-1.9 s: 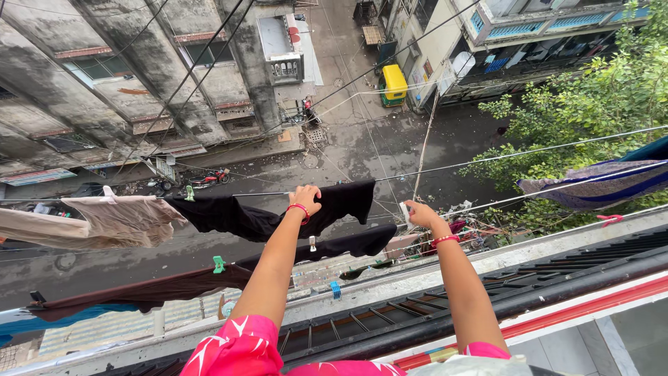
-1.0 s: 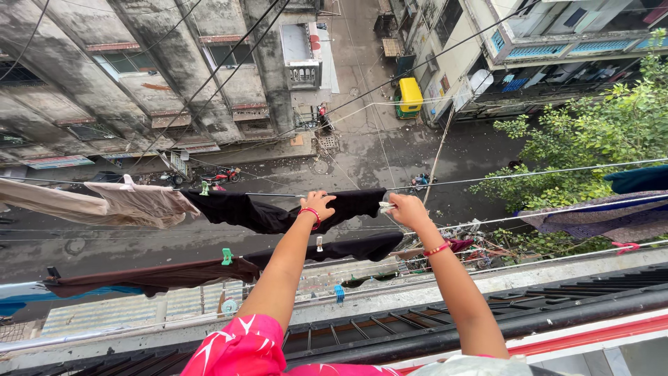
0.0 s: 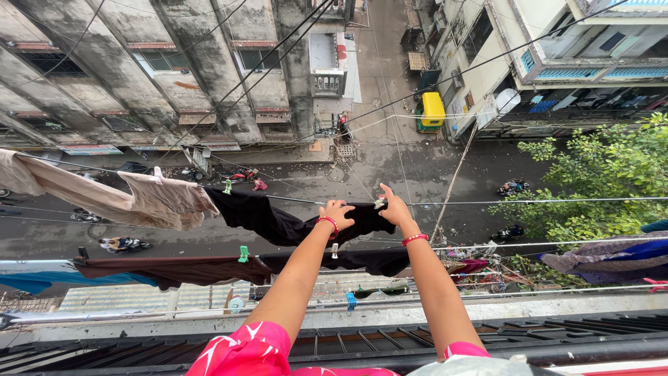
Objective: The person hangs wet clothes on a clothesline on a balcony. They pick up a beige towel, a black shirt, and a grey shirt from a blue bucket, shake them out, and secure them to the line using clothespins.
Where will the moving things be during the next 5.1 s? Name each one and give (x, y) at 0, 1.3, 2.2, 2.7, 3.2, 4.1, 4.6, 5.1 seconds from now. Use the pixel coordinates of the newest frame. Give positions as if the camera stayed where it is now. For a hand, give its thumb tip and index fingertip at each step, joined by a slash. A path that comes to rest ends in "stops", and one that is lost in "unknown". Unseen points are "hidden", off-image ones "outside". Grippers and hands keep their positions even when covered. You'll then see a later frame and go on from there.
black leggings: (294, 226) (311, 193) (337, 199) (327, 196) (332, 204) (335, 199) (336, 198) (319, 197)
white clothespin: (380, 202) (405, 164) stops
light green clothespin: (228, 187) (228, 187) (266, 158) (284, 145) (288, 154) (271, 163) (269, 154) (269, 154)
left hand: (352, 223)/(353, 207) (241, 189)/(240, 180) (274, 167)/(262, 156) (262, 155)/(259, 159) (260, 140)/(258, 148) (256, 166)/(255, 169) (253, 177)/(252, 175) (249, 210)/(252, 207)
right hand: (380, 214)/(381, 184) (302, 181)/(302, 171) (271, 167)/(275, 140) (300, 144)/(305, 144) (302, 147)/(302, 150) (278, 172)/(282, 163) (276, 181)/(279, 146) (383, 231)/(397, 212)

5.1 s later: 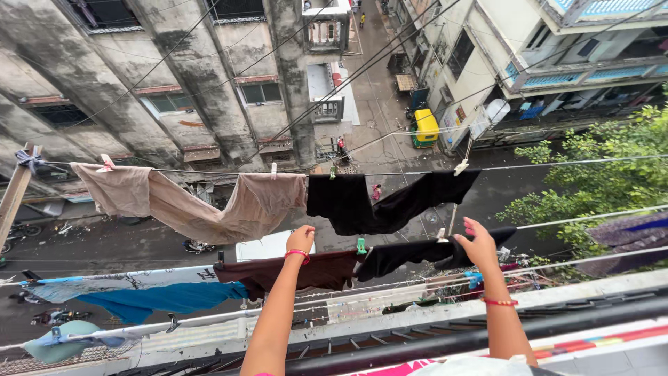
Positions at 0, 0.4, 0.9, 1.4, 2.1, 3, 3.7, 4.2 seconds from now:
left hand: (313, 229)/(314, 227) (399, 238)/(401, 234) (506, 309)/(509, 307) outside/(547, 359) outside outside outside outside
right hand: (454, 234)/(465, 215) (539, 320)/(548, 310) outside outside outside outside outside outside

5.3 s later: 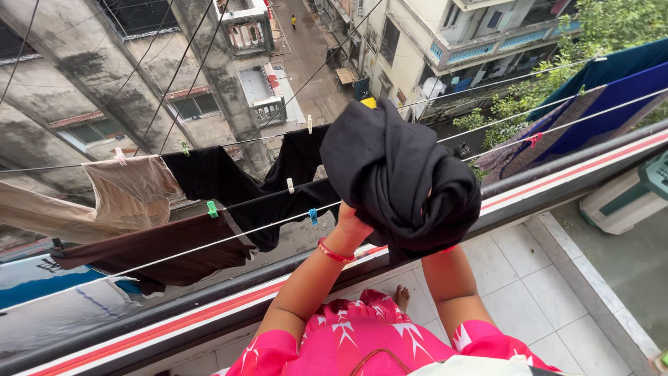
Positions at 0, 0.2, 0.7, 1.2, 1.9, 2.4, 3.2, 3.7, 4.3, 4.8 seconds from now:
black shirt: (402, 178) (396, 114) (375, 83) (354, 73) (335, 75) (350, 106) (361, 121) (368, 116) (373, 118) (352, 146)
left hand: (352, 187)/(369, 164) (356, 125)/(341, 102) (302, 68)/(291, 56) (274, 17)/(271, 20) (275, 3)/(275, 9) (333, 39)/(333, 29) (330, 84)/(328, 76) (336, 122)/(335, 115) (338, 135)/(332, 131) (296, 136)/(286, 134)
right hand: (422, 166)/(414, 154) (436, 106)/(430, 94) (440, 35)/(442, 35) (437, 8)/outside (399, 21)/(394, 9) (351, 57)/(354, 9) (360, 80)/(349, 71) (379, 61)/(373, 57) (392, 53)/(384, 46) (394, 109)/(394, 106)

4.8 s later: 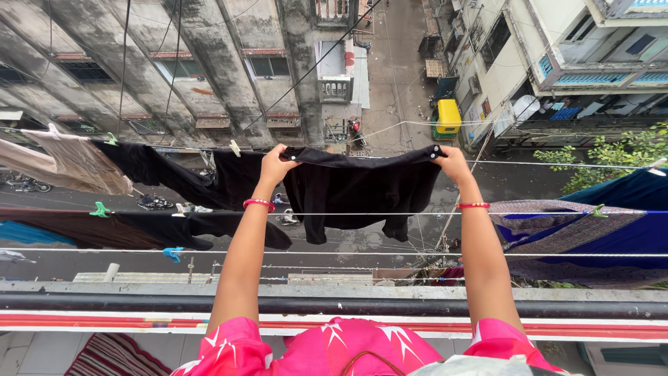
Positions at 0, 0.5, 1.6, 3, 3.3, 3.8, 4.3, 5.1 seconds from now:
black shirt: (360, 188) (353, 222) (353, 248) (361, 249) (366, 242) (364, 236) (363, 241) (357, 244)
bright pink clothespin: (473, 276) (473, 276) (473, 276) (466, 281) (468, 284) (461, 274) (415, 234) (418, 230)
left hand: (299, 160)/(290, 155) (294, 215)/(291, 208) (279, 238)/(278, 240) (290, 239)/(286, 235) (290, 232)/(290, 232) (289, 231)/(290, 229) (289, 232)/(292, 233) (289, 226)/(283, 225)
right hand: (426, 159)/(428, 155) (417, 208)/(415, 205) (412, 254)/(416, 233) (482, 279)/(483, 268) (495, 283)/(491, 272) (489, 278)/(489, 266) (436, 234)/(441, 229) (440, 227)/(442, 224)

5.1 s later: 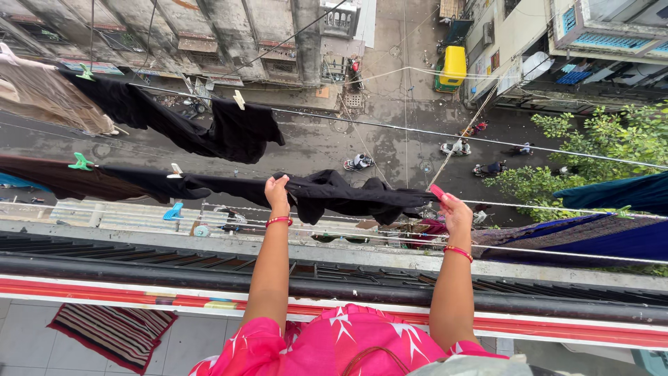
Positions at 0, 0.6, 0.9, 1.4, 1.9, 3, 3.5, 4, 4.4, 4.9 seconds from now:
black shirt: (355, 198) (350, 205) (349, 208) (359, 206) (358, 211) (356, 204) (344, 186) (361, 196) stops
bright pink clothespin: (438, 193) (422, 209) (415, 207) (414, 213) (414, 221) (408, 188) (408, 188) (420, 183) (432, 190) (432, 190)
left hand: (287, 172)/(280, 170) (290, 195)/(272, 189) (290, 196)/(276, 191) (329, 188)/(333, 179) (391, 217)/(378, 214) (286, 166)/(282, 165) (291, 168)/(283, 168) (308, 172)/(302, 162) (302, 173)/(296, 159) (301, 185)/(295, 171)
right hand: (444, 191)/(445, 187) (422, 209)/(427, 205) (415, 205)/(417, 204) (411, 213)/(418, 210) (410, 221)/(417, 217) (414, 209)/(425, 188) (394, 204)/(392, 197) (421, 180)/(430, 173) (426, 185)/(434, 185) (444, 195)/(443, 199)

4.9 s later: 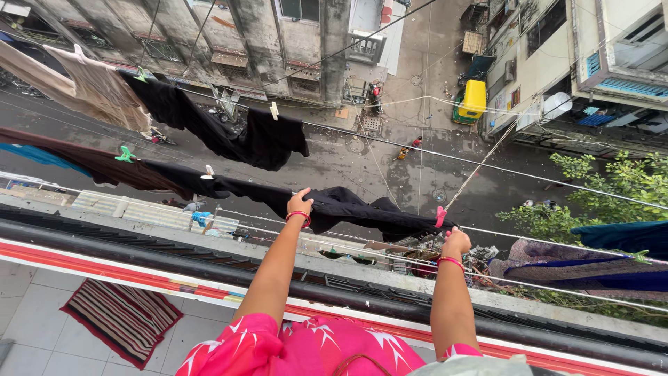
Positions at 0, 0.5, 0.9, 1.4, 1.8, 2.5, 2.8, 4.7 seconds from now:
black shirt: (371, 214) (377, 220) (378, 224) (392, 217) (440, 240) (487, 342) outside hidden
left hand: (314, 198)/(311, 184) (315, 203)/(310, 186) (318, 206)/(316, 196) (345, 210)/(334, 188) (390, 219)/(385, 208) (514, 304)/(508, 283) outside unknown
right hand: (456, 220)/(455, 224) (453, 227)/(454, 230) (458, 233)/(458, 231) outside outside outside outside unknown

